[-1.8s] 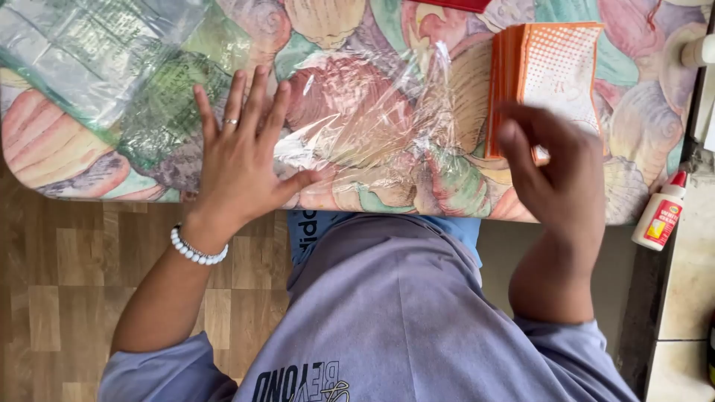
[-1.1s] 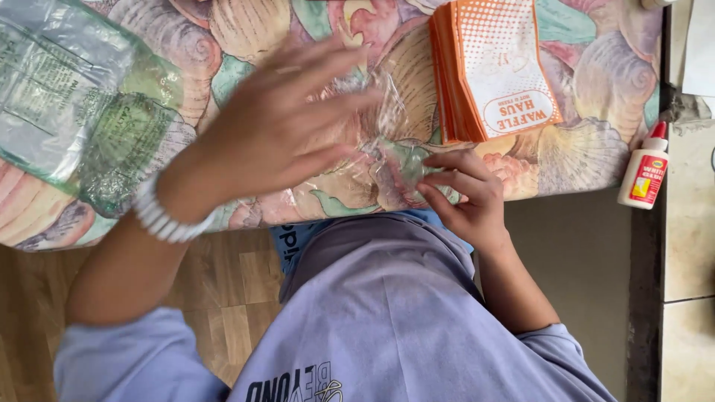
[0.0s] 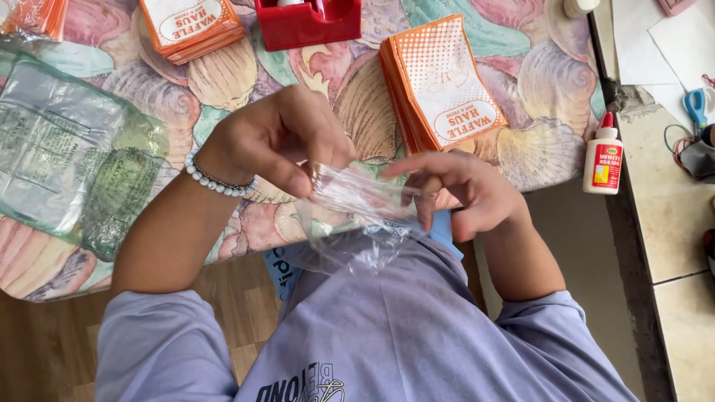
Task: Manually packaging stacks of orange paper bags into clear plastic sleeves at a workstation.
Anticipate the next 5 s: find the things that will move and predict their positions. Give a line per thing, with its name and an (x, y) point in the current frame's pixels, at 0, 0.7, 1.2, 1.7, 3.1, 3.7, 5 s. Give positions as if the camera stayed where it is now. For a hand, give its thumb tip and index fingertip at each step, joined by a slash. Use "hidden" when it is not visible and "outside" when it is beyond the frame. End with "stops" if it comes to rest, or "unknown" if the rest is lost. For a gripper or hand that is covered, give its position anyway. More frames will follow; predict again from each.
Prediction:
clear plastic sleeve: (357, 218) (349, 179) (344, 180) (344, 180) (344, 180) (344, 180) (331, 174)
stack of orange and white paper bags: (442, 85) (442, 85) (440, 81) (432, 82) (487, 58) (487, 59) (517, 48)
left hand: (309, 201)/(310, 196) (345, 134)/(337, 135) (411, 82)/(394, 57) (419, 82)/(405, 70) (462, 91)/(447, 16) (482, 83)/(452, 13) (337, 129)/(327, 125)
right hand: (464, 241)/(391, 183) (501, 36)/(508, 46) (440, 75)/(473, 90) (435, 72)/(448, 76) (469, 114)/(496, 75) (482, 94)/(478, 77) (535, 11)/(516, 3)

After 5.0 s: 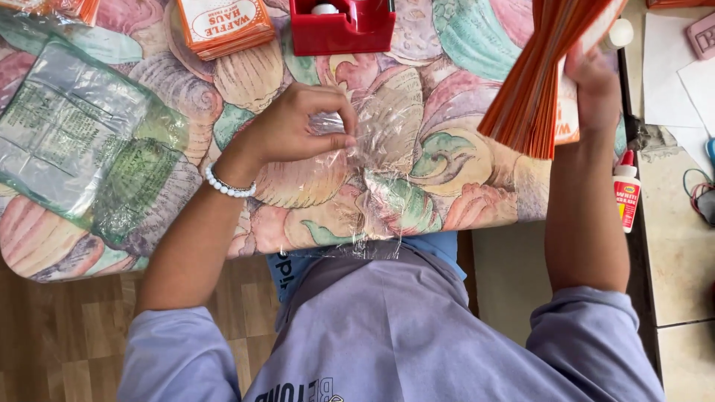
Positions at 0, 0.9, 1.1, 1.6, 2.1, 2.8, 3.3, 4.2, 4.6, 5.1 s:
clear plastic sleeve: (346, 184) (323, 193) (345, 205) (325, 202) (314, 191) (332, 197) (326, 201) (332, 218) (365, 230) (373, 234)
stack of orange and white paper bags: (544, 78) (399, 122) (404, 114) (396, 136) (400, 143) (420, 127) (457, 134) (410, 163) (423, 163) (423, 164)
left hand: (359, 144)/(350, 138) (364, 146)/(347, 129) (371, 163)/(356, 148) (385, 163)/(368, 149) (342, 154)/(352, 144) (383, 165)/(371, 151) (400, 179)/(377, 160) (335, 198)/(328, 191) (347, 196)/(339, 193) (352, 186)/(341, 194)
right hand: (567, 46)/(549, 34) (407, 121)/(402, 102) (409, 115)/(405, 110) (399, 138)/(391, 124) (404, 143)/(406, 117) (420, 128)/(432, 109) (439, 155)/(470, 143) (415, 177)/(414, 141) (433, 170)/(424, 150) (438, 175)/(417, 149)

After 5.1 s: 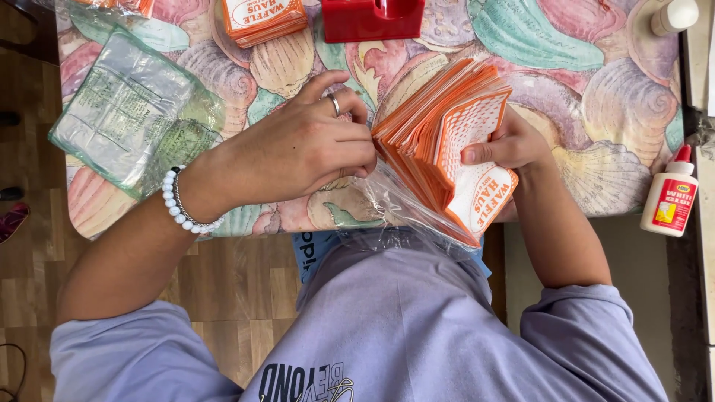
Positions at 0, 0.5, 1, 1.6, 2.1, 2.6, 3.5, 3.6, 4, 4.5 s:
clear plastic sleeve: (393, 214) (410, 219) (427, 213) (391, 184) (379, 185) (383, 177) (402, 190) (376, 195) (364, 196) (322, 176)
stack of orange and white paper bags: (449, 147) (454, 155) (499, 127) (536, 145) (441, 244) (456, 228) (568, 77) (479, 84) (406, 95) (410, 139)
left hand: (371, 160)/(361, 168) (375, 175)/(367, 174) (379, 166)/(378, 168) (396, 144)/(401, 146) (350, 226)/(364, 203) (348, 229)/(321, 224) (366, 215)/(340, 212) (363, 208)/(330, 201) (368, 171)/(351, 162) (362, 122)/(350, 112)
right hand: (464, 159)/(444, 132) (473, 164)/(451, 141) (496, 147)/(490, 118) (484, 160)/(471, 136) (468, 236)/(471, 232) (497, 215)/(450, 207) (628, 55)/(600, 31) (498, 57)/(515, 12) (411, 98)/(407, 92) (409, 134)/(412, 112)

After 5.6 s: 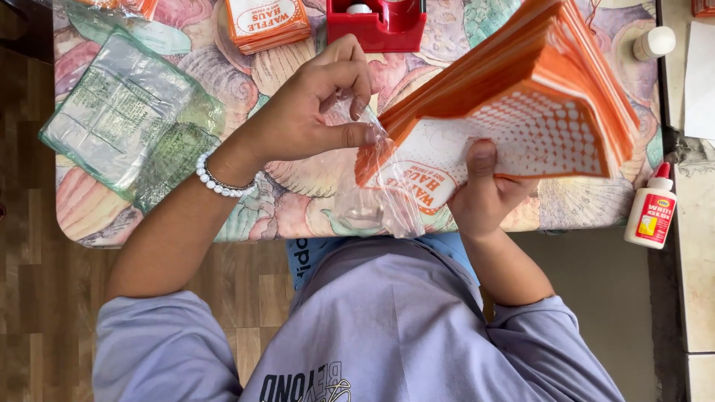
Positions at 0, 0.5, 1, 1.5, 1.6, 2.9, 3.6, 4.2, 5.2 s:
clear plastic sleeve: (371, 184) (376, 190) (372, 189) (376, 197) (372, 191) (351, 217) (358, 222) (330, 188) (298, 134)
stack of orange and white paper bags: (503, 117) (433, 94) (421, 96) (406, 107) (405, 106) (406, 155) (427, 154) (462, 115) (458, 114)
left hand: (385, 137)/(360, 113) (392, 128)/(352, 106) (384, 122)/(343, 111) (375, 130)/(333, 108) (375, 123)/(330, 101) (329, 178)/(302, 145) (333, 171)/(314, 152) (340, 156)/(328, 121) (446, 151)/(424, 73)
right hand: (483, 143)/(493, 166) (439, 93)/(437, 78) (418, 138)/(414, 106) (420, 147)/(398, 119) (413, 148)/(396, 120) (428, 201)/(412, 176) (443, 200)/(424, 171) (445, 169)/(441, 136) (469, 165)/(511, 122)

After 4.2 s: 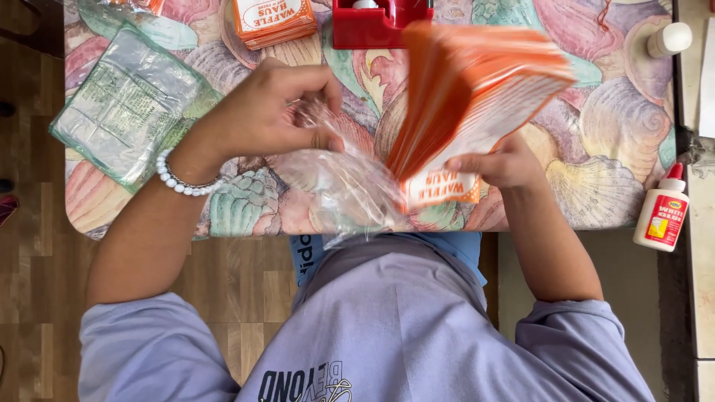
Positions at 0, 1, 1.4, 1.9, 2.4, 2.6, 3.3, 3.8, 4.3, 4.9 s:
clear plastic sleeve: (335, 184) (304, 129) stops
stack of orange and white paper bags: (469, 112) (465, 111) (474, 113) (479, 127) (441, 94) (442, 95) (453, 102) (469, 90) (475, 103) (471, 90)
left hand: (345, 151)/(333, 116) (452, 148)/(430, 69) (451, 139)/(428, 72) (468, 135)/(445, 73) (419, 88)/(407, 52) (413, 104)/outside (415, 107)/(425, 86) (420, 89)/(423, 56) (456, 88)/(427, 31) (435, 155)/(487, 55)
right hand: (451, 166)/(447, 133) (476, 163)/(519, 120) (479, 141)/(469, 152) (471, 154)/(472, 148) (484, 134)/(495, 118) (489, 115)/(495, 102) (485, 117)/(485, 92) (498, 134)/(547, 61) (509, 110)/(523, 60) (473, 149)/(475, 22)

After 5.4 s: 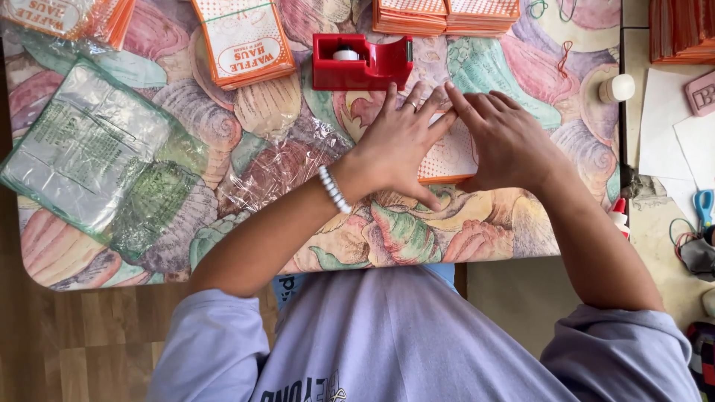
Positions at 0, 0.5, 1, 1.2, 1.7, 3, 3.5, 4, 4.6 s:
clear plastic sleeve: (281, 168) (284, 176) (277, 171) (236, 163) (253, 163) stops
left hand: (439, 214)/(452, 114) (233, 171)/(233, 155) (216, 167)/(189, 141) (283, 226)/(140, 131) (447, 206)/(441, 111) (439, 172)/(424, 110) (439, 175)/(421, 110) (432, 179)/(418, 114) (421, 197)/(451, 105)
right hand: (459, 191)/(448, 86) (313, 185)/(313, 151) (324, 218)/(325, 180) (449, 208)/(446, 98) (429, 194)/(439, 106) (440, 169)/(443, 104) (436, 184)/(448, 101) (433, 184)/(446, 100) (431, 186)/(444, 106)

